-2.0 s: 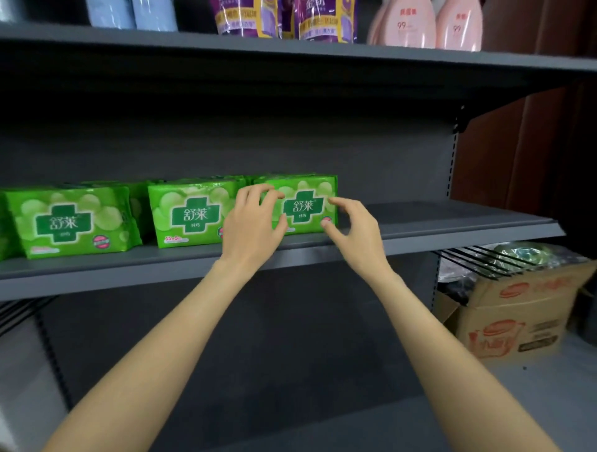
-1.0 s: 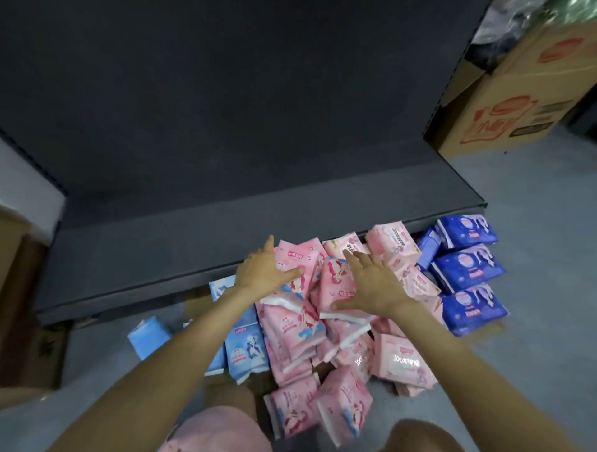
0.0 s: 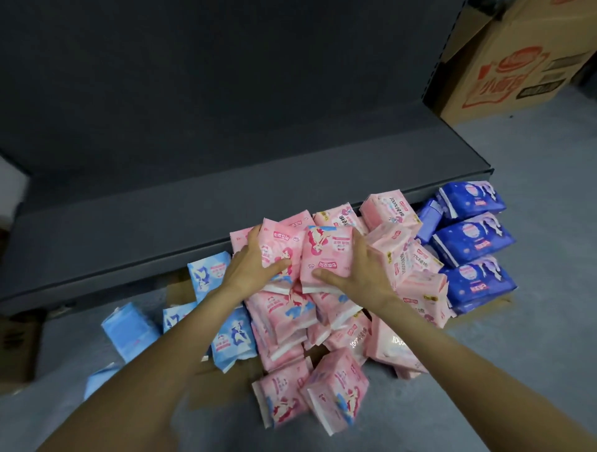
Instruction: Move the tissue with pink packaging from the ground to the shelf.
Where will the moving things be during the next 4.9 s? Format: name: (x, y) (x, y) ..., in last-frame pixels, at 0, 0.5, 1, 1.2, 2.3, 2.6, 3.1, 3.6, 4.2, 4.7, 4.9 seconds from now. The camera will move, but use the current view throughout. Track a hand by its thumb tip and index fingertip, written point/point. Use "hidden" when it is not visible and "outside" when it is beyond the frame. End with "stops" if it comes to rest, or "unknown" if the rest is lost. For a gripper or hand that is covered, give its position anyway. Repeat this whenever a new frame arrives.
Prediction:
pink tissue pack: (280, 254) (279, 251) (279, 257) (278, 249) (87, 179) (88, 171) (76, 158) (40, 155) (32, 160) stops
pink tissue pack: (327, 258) (325, 249) (332, 239) (341, 218) (120, 185) (101, 196) (91, 186) (38, 194) (24, 192) stops
left hand: (290, 260)/(258, 222) (294, 255)/(252, 223) (290, 254)/(246, 228) (294, 244)/(280, 239) (78, 188)/(62, 158) (69, 185)/(64, 152) (31, 140)/(52, 143) (8, 172)/outside (52, 170)/(61, 172) (251, 234)/(239, 210) (264, 253)/(246, 232)
right hand: (311, 272)/(350, 227) (317, 260)/(350, 206) (322, 255)/(352, 203) (339, 229)/(370, 196) (113, 192)/(104, 155) (90, 201)/(78, 168) (83, 192)/(84, 154) (20, 197)/(36, 149) (80, 185)/(75, 182) (266, 239)/(267, 219) (287, 243)/(294, 206)

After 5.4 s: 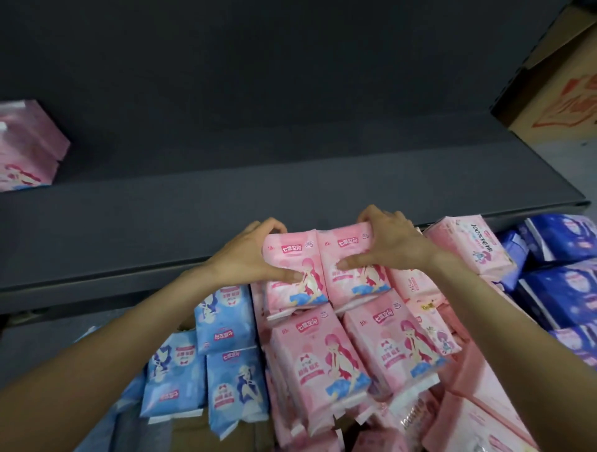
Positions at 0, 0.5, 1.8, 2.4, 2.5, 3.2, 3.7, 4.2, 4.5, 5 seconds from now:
pink tissue pack: (294, 272) (268, 211) (64, 114) stops
pink tissue pack: (354, 266) (358, 232) (65, 146) (55, 155) stops
pink tissue pack: (319, 362) (319, 362) hidden hidden hidden (315, 352) (327, 364) (260, 297) (230, 259) (128, 127)
pink tissue pack: (394, 341) (394, 341) hidden hidden hidden (388, 346) (386, 348) (361, 331) (308, 240) (176, 148)
left hand: (302, 277)/(289, 239) (271, 203)/(255, 179) (9, 116)/(19, 105) (10, 125)/(25, 121) (35, 139)/(50, 133) (316, 355)/(305, 288) (337, 390)/(328, 305) (266, 312)/(262, 247) (234, 268)/(213, 228) (130, 139)/(128, 90)
right hand: (334, 265)/(355, 225) (347, 233)/(358, 179) (57, 153)/(69, 109) (79, 168)/(75, 131) (107, 182)/(102, 158) (337, 341)/(325, 273) (362, 348)/(384, 305) (335, 334)/(344, 273) (298, 249)/(319, 186) (163, 159)/(196, 121)

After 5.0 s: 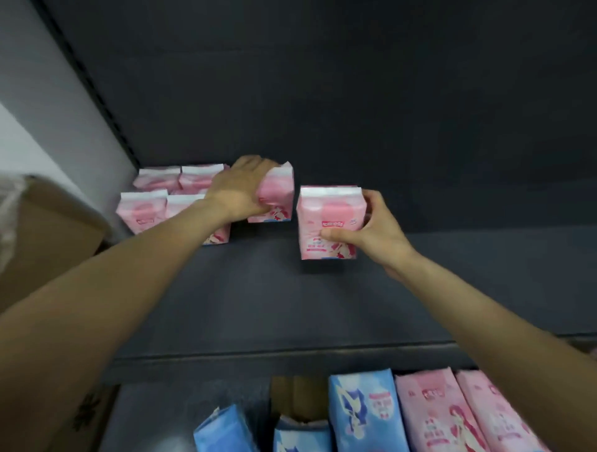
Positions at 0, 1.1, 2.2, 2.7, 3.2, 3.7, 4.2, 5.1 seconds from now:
pink tissue pack: (271, 194) (261, 171) stops
pink tissue pack: (330, 223) (262, 212) (259, 202) stops
pink tissue pack: (440, 411) (440, 411) (433, 399) (436, 431) (436, 451) (246, 311) (160, 240) (143, 236)
pink tissue pack: (499, 410) hidden (491, 405) (506, 428) outside (380, 306) (264, 240) (262, 234)
left hand: (272, 206)/(276, 161) (254, 191)/(249, 177) outside/(420, 370) outside/(450, 401) outside/(451, 415) (294, 377)/(264, 272) (147, 262)/(149, 210) (218, 290)/(222, 257)
right hand: (321, 237)/(348, 195) (255, 222)/(278, 182) outside/(484, 362) outside/(498, 374) outside/(501, 395) (388, 341)/(384, 263) (264, 251)/(261, 205) (302, 299)/(285, 268)

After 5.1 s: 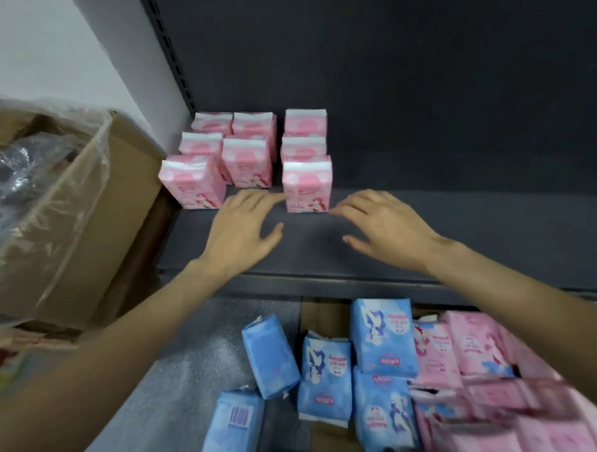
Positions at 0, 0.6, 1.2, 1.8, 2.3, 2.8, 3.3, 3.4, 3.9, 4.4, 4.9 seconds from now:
pink tissue pack: (436, 354) (445, 373) (433, 372) (431, 377) (474, 319) (253, 224) (257, 190) (253, 191) (253, 189) (245, 185) (245, 185)
pink tissue pack: (555, 435) outside outside outside (577, 403) (353, 238) (316, 225) (316, 223) (310, 221) (362, 200) (365, 147)
left hand: (280, 224)/(283, 198) (477, 396)/(482, 337) (448, 399)/(446, 341) (453, 401)/(451, 337) (511, 341)/(477, 278) (258, 262)/(229, 218) (253, 214)/(225, 165) (249, 213)/(238, 170) (242, 205)/(245, 168) (317, 198)/(312, 159) (312, 191)/(322, 158)
right hand: (348, 241)/(336, 213) outside/(519, 396) outside/(537, 426) outside/(508, 416) outside/(582, 353) (356, 265)/(353, 201) (313, 239)/(301, 188) (317, 238)/(304, 187) (310, 233)/(301, 189) (365, 217)/(372, 162) (378, 147)/(370, 119)

